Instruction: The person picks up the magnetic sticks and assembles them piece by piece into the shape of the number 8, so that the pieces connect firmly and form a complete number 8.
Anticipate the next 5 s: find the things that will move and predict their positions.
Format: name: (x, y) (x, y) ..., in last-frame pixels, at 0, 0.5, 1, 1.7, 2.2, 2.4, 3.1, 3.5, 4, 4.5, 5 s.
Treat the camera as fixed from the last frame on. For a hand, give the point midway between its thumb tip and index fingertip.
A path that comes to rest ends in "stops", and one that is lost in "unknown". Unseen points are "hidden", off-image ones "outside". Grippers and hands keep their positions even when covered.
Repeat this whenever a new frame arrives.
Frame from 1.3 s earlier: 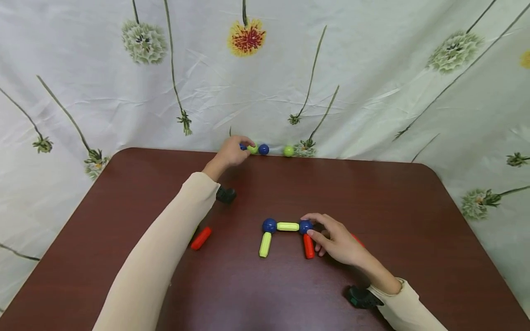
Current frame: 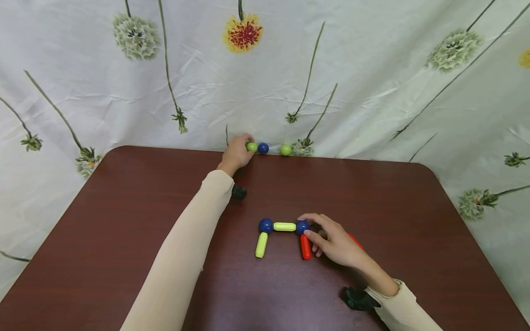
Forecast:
green magnetic ball: (252, 147) (252, 147) (249, 159) (281, 229) (300, 275) (300, 276) (303, 270) stops
left hand: (244, 146) (244, 147) (242, 158) (273, 230) (289, 275) (291, 278) (293, 271) (293, 269) (282, 247) (243, 238) (191, 240)

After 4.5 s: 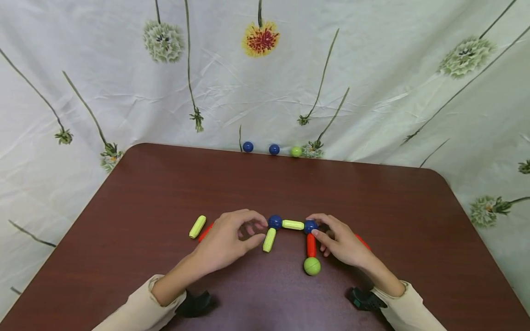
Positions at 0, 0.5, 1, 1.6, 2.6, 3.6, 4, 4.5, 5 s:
red magnetic stick: (205, 233) (205, 233) (210, 233) (208, 233) (238, 247) (283, 263) (290, 266) stops
left hand: (254, 233) (205, 232) (204, 234) (204, 236) (233, 252) (274, 267) (282, 270) stops

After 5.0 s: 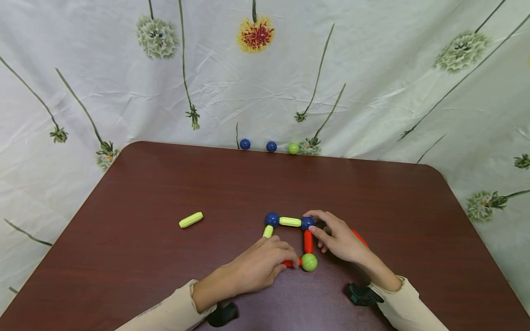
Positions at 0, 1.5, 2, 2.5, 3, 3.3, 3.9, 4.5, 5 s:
blue magnetic ball: (271, 146) (271, 146) (271, 146) (271, 146) (272, 146) (270, 148) (265, 162) (252, 204) (249, 235)
left hand: (281, 267) (255, 155) (278, 145) (266, 144) (265, 147) (264, 152) (261, 166) (248, 208) (247, 239)

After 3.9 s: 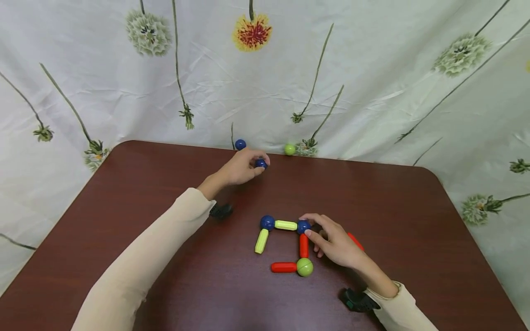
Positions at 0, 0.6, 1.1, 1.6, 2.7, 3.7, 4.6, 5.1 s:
blue magnetic ball: (261, 165) (247, 208) (244, 240) (252, 262) (258, 264) (263, 265) stops
left hand: (256, 168) (243, 211) (242, 244) (248, 263) (257, 266) (262, 269) stops

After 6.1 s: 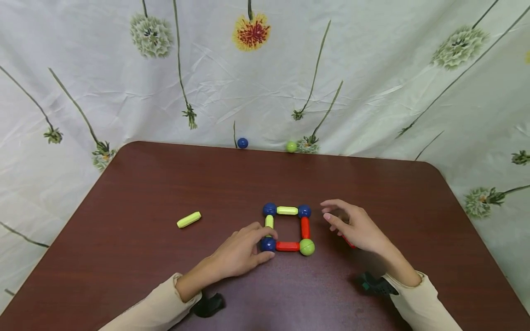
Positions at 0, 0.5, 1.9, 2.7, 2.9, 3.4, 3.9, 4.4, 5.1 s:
red magnetic stick: (346, 241) (346, 241) (340, 239) (327, 247) (324, 249) (318, 253) (314, 255) stops
left hand: (265, 247) (264, 239) (263, 229) stops
right hand: (312, 212) (329, 226) (324, 237) (312, 240) (308, 242) (304, 244) (302, 243) stops

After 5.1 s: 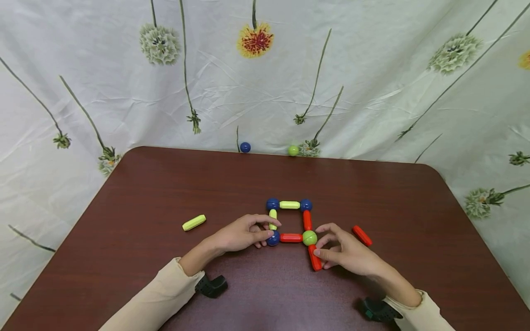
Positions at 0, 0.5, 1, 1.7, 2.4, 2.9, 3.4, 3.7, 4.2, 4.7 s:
blue magnetic ball: (245, 147) (245, 147) (245, 147) (245, 147) (245, 147) (246, 146) (246, 147) (245, 146) (246, 150) (253, 163)
left hand: (267, 231) (267, 230) (250, 201) (237, 150) (235, 144) (238, 145) (238, 145) (237, 146) (239, 149) (247, 164)
right hand: (305, 241) (302, 218) (295, 220) stops

